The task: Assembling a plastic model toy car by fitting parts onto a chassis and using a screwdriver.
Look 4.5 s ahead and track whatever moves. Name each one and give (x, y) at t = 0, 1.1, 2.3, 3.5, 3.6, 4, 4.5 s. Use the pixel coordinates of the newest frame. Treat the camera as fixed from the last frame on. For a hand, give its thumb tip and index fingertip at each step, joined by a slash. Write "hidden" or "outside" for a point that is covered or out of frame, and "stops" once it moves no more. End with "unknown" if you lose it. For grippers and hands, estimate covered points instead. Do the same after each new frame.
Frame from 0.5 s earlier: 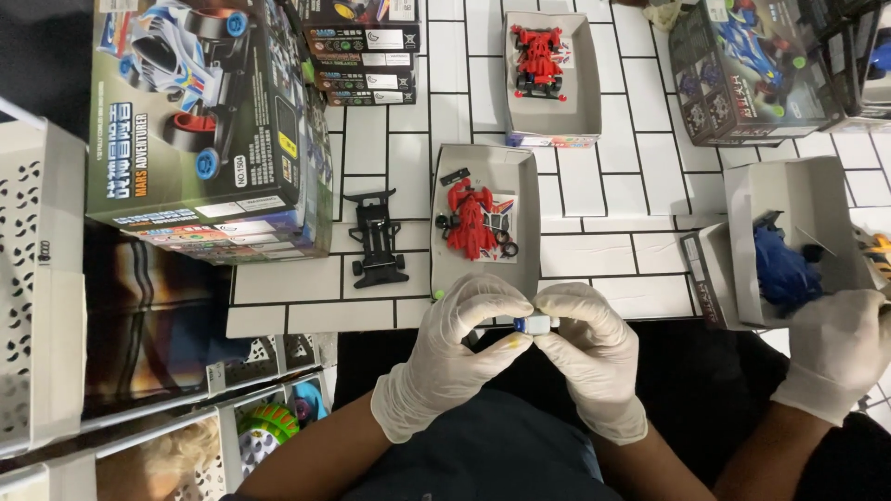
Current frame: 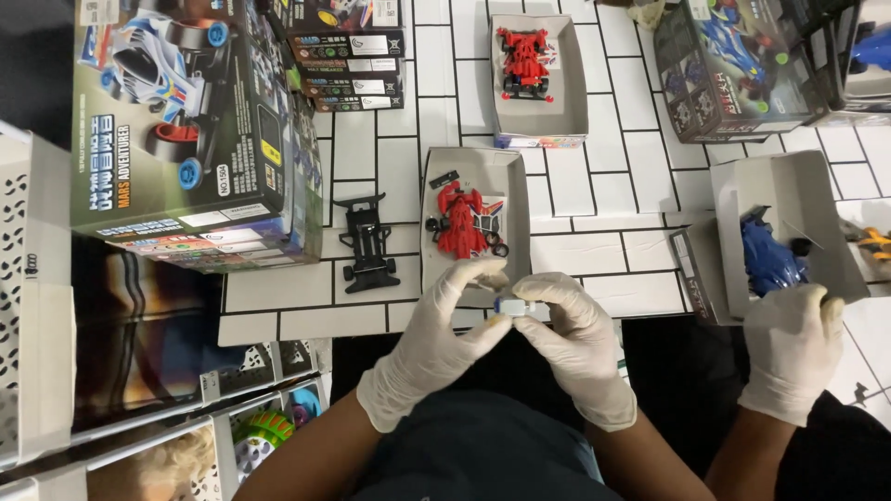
small silver and blue toy motor: (517, 306) (461, 254) (460, 268) (455, 273) (455, 271) (451, 265) (445, 259)
needle-nose pliers with orange and black handles: (874, 241) (620, 237) (504, 293) (488, 307) (486, 309) (490, 286) (577, 225)
left hand: (523, 315)/(508, 268) (460, 258)/(465, 247) (458, 273)/(480, 260) (460, 275)/(469, 266) (461, 271)/(469, 264) (480, 266)/(486, 255) (455, 262)/(457, 229)
right hand: (512, 319)/(522, 291) (610, 268)/(621, 242) (518, 316)/(504, 276) (500, 328)/(490, 294) (496, 329)/(488, 295) (497, 299)/(492, 273) (547, 250)/(574, 228)

